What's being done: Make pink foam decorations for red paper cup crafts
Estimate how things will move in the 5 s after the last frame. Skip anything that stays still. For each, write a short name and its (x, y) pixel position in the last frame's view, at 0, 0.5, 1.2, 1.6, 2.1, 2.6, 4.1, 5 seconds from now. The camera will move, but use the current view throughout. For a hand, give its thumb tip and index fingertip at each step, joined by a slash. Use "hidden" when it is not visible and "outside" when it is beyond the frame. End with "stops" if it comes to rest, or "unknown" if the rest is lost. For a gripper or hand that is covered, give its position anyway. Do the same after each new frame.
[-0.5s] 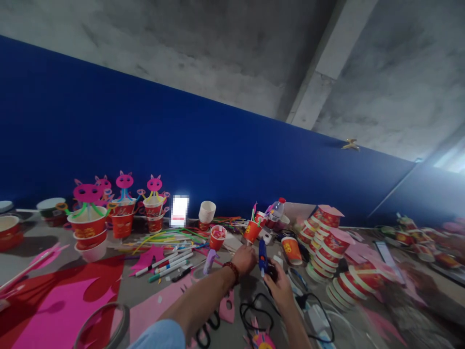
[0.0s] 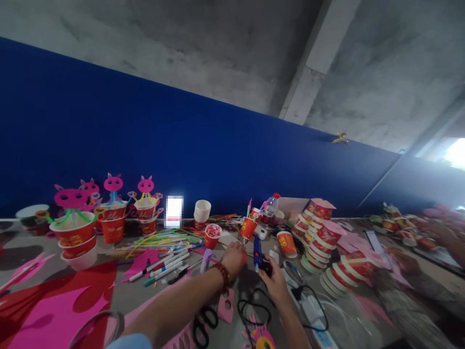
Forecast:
blue hot glue gun: (259, 256) (239, 257) stops
small purple glue bottle: (206, 260) (194, 270) (174, 288) (195, 241) (199, 241) (198, 245) stops
bright pink foam sheet: (58, 318) (58, 318) (58, 318) (58, 318) (58, 318) (58, 318) (58, 318) outside
large thin tape ring: (97, 333) (97, 333) (97, 333) (97, 333) (97, 333) (97, 333) (101, 289) (83, 289)
right hand: (259, 267)/(259, 256) (247, 267)/(241, 255) (242, 272)/(240, 257) (247, 292)/(244, 279) (249, 301)/(247, 287) (239, 306)/(236, 294) (178, 313)/(171, 312) (177, 315)/(171, 314)

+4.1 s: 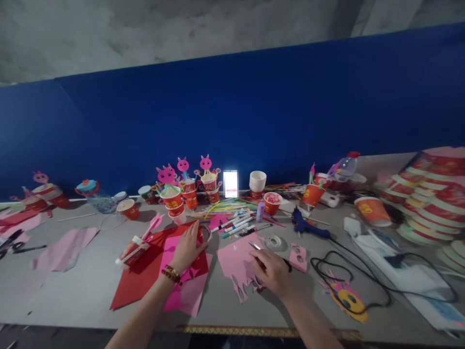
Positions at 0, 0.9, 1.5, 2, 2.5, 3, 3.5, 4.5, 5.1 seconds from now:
bright pink foam sheet: (185, 274) (177, 275) (172, 287) (165, 283) (150, 274) (234, 285) (231, 290) stops
small clear tape roll: (274, 241) (274, 241) (274, 241) (274, 241) (274, 241) (278, 246) (272, 243) (242, 262) (243, 263)
large thin tape ring: (201, 234) (183, 233) stops
left hand: (205, 241)/(199, 222) (187, 267)/(186, 254) (190, 264)/(191, 249) (188, 247)/(186, 249) (176, 226)/(175, 228) (244, 252)/(248, 252) (238, 292)/(242, 267) (240, 267)/(241, 250) (240, 269)/(241, 251)
right hand: (256, 258)/(249, 257) (255, 260)/(249, 259) (256, 257)/(250, 256) (258, 255)/(252, 255) (278, 244)/(274, 242) (278, 246)/(274, 241) (272, 246)/(269, 232) (247, 275)/(244, 243) (249, 274)/(245, 250)

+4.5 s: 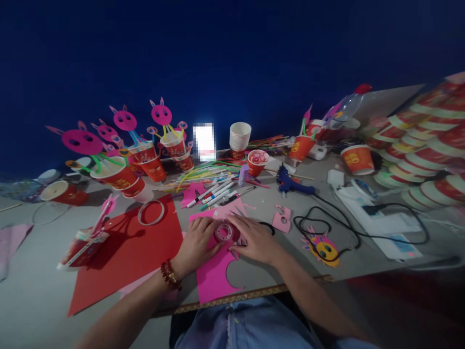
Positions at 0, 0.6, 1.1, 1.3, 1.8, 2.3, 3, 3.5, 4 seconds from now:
left hand: (222, 240)/(222, 222) (222, 242)/(222, 223) (223, 242)/(224, 221) (223, 243)/(222, 220) (220, 246)/(225, 236) (217, 245)/(224, 234) stops
right hand: (230, 248)/(225, 215) (232, 246)/(228, 223) (229, 245)/(227, 225) (228, 245)/(227, 225) (229, 244)/(226, 227) (229, 242)/(225, 226) (230, 239)/(226, 222) (231, 238)/(227, 219) (229, 238)/(227, 217)

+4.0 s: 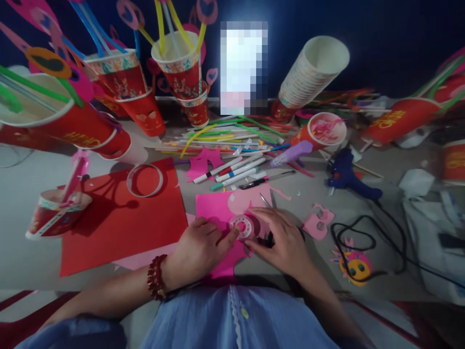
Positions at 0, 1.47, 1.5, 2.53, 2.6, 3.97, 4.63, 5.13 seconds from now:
small clear tape roll: (243, 228) (242, 229) (242, 229) (240, 232) (241, 231) (240, 231) (246, 259) (246, 259)
black and silver pen: (265, 180) (265, 180) (265, 180) (265, 180) (265, 180) (261, 185) (263, 217) (351, 233)
left hand: (226, 240)/(236, 229) (229, 233)/(235, 229) (229, 233)/(235, 229) (229, 239)/(237, 230) (229, 239)/(237, 229) (240, 251)/(249, 233) (245, 252)/(248, 233) unknown
right hand: (247, 237)/(249, 213) (245, 241)/(244, 220) (246, 241)/(244, 220) (257, 235)/(246, 221) (256, 236)/(247, 220) (277, 189)/(268, 188) (282, 227)/(276, 221) (356, 258)/(328, 235)

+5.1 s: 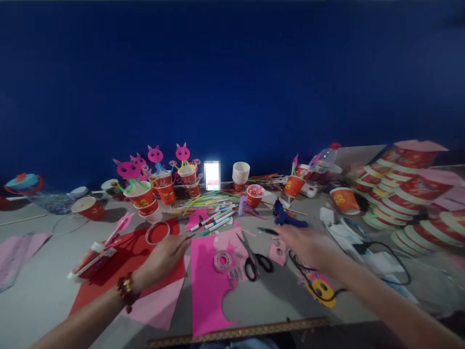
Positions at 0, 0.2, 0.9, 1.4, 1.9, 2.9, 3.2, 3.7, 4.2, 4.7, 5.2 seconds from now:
black and silver pen: (272, 233) (251, 233) (249, 236) (245, 241) (252, 269) (249, 278) (261, 263) (227, 231) (209, 237) (221, 232) (249, 239)
right hand: (276, 244)/(262, 236) (257, 236)/(247, 227) (236, 238)/(237, 242) (234, 242)/(235, 247) (240, 261)/(239, 267) (236, 273)/(234, 279) (245, 258)/(245, 266) (223, 232)/(223, 236) (208, 236)/(209, 241) (219, 231)/(220, 236) (241, 242)/(244, 251)

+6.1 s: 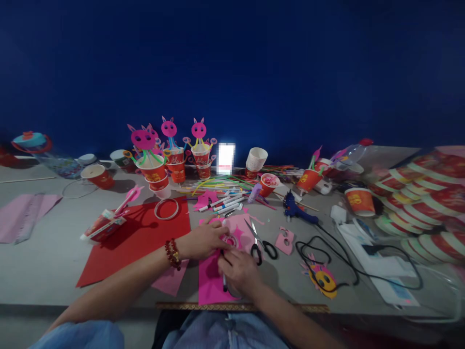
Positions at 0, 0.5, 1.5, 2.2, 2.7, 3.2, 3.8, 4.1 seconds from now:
small clear tape roll: (230, 242) (229, 243) (230, 242) (230, 242) (231, 242) (195, 206) stops
black and silver pen: (224, 272) (249, 270) (215, 229) (224, 218) (254, 236) (253, 246) (272, 232) (272, 230)
left hand: (222, 248)/(234, 249) (224, 248)/(235, 250) (218, 251)/(234, 247) (219, 251)/(232, 247) (225, 253)/(230, 248) (194, 209)/(196, 206) (215, 270)/(217, 227) (213, 271)/(210, 228)
right hand: (220, 261)/(218, 260) (242, 264)/(241, 271) (213, 231)/(216, 235) (222, 220)/(224, 226) (251, 232)/(241, 225) (251, 248)/(238, 233) (275, 230)/(262, 222) (275, 224)/(263, 213)

